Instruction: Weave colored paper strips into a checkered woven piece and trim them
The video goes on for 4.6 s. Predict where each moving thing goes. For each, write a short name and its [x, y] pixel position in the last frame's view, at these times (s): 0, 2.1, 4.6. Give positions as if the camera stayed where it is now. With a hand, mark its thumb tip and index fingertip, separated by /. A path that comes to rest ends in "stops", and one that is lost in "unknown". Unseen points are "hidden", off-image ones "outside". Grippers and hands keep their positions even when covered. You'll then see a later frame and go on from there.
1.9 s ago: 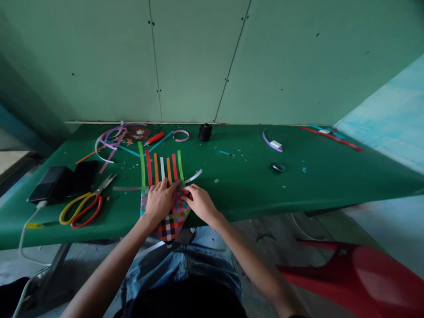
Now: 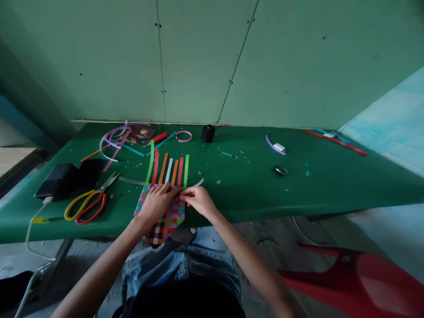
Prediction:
multicolored checkered woven piece: [162, 205] [157, 213] [156, 212]
left hand: [172, 194]/[181, 186] [176, 227]/[171, 221] [175, 217]/[176, 216]
right hand: [179, 197]/[178, 197] [180, 216]/[177, 217] [179, 209]/[173, 203]

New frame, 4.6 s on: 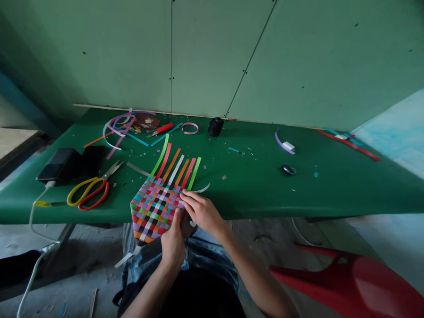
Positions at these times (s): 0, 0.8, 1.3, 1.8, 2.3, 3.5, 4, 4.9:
multicolored checkered woven piece: [159, 203] [159, 204] [165, 190] [168, 184] stops
right hand: [184, 203]/[177, 196] [185, 207]/[178, 199] [185, 187]/[181, 174] [185, 180]/[183, 160] [185, 176]/[181, 171] [186, 180]/[181, 170] [185, 179]/[177, 169] [182, 180]/[177, 170]

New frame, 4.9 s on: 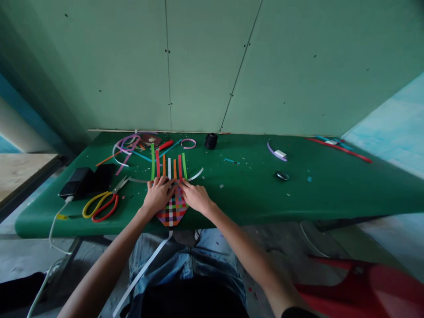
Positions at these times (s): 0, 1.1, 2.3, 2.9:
left hand: [174, 187]/[176, 179] [165, 226]/[166, 207] [175, 220]/[163, 199] [166, 218]/[171, 204]
right hand: [183, 190]/[178, 181] [180, 194]/[179, 183] [179, 195]/[179, 182] [207, 223]/[195, 213]

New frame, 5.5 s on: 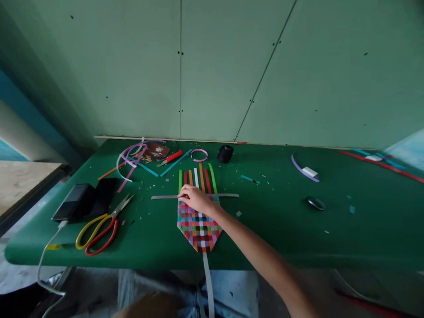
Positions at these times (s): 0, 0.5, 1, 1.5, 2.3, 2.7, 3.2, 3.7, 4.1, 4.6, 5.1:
left hand: [177, 308]/[182, 307] [186, 213]/[185, 199] [186, 211]/[184, 196] [180, 210]/[180, 197] [182, 219]/[181, 203] [180, 223]/[181, 208] [180, 224]/[184, 211] [179, 221]/[183, 212] [179, 223]/[183, 214] [179, 225]/[183, 216] [182, 205]/[184, 205]
right hand: [180, 198]/[177, 200] [180, 197]/[179, 179] [180, 193]/[178, 191] [185, 197]/[175, 196] [181, 203]/[174, 198] [181, 204]/[172, 197] [182, 205]/[176, 188] [182, 201]/[175, 189] [180, 198]/[174, 191] [182, 202]/[175, 194] [187, 197]/[178, 189]

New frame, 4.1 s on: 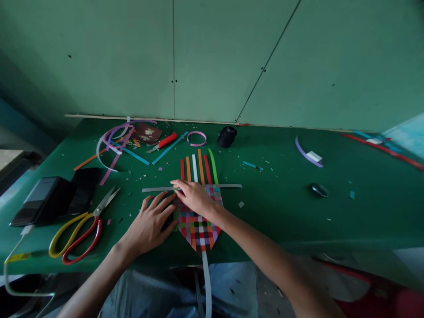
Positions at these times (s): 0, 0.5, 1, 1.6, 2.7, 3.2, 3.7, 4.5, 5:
left hand: [176, 219]/[179, 208] [175, 221]/[180, 211] [178, 198]/[180, 198] [181, 198]/[185, 192] [179, 198]/[185, 192] [179, 199]/[184, 192] [182, 207]/[184, 197] [182, 215]/[185, 202] [183, 214]/[185, 201]
right hand: [176, 190]/[168, 182] [178, 194]/[169, 186] [184, 189]/[172, 180] [183, 176]/[177, 160] [182, 183]/[180, 178] [189, 191]/[179, 193] [186, 197]/[179, 195] [185, 198]/[179, 189] [186, 199]/[180, 181]

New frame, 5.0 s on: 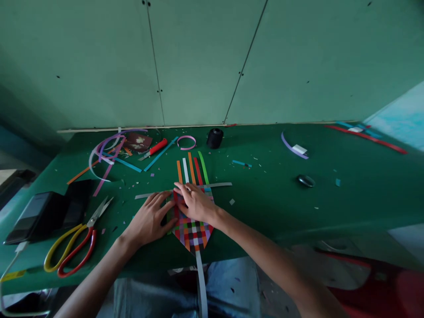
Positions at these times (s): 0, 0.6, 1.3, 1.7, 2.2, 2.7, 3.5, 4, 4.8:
left hand: [176, 216]/[177, 203] [175, 203]/[178, 193] [175, 203]/[181, 195] [174, 202]/[182, 193] [174, 202]/[181, 193] [177, 201]/[180, 195] [178, 201]/[181, 193] [177, 201]/[182, 193] [182, 215]/[183, 193]
right hand: [178, 201]/[170, 184] [179, 203]/[176, 179] [187, 192]/[181, 188] [181, 175]/[176, 171] [175, 173]/[173, 163] [182, 178]/[176, 173] [181, 192]/[179, 192] [182, 198]/[181, 200] [182, 207]/[179, 196]

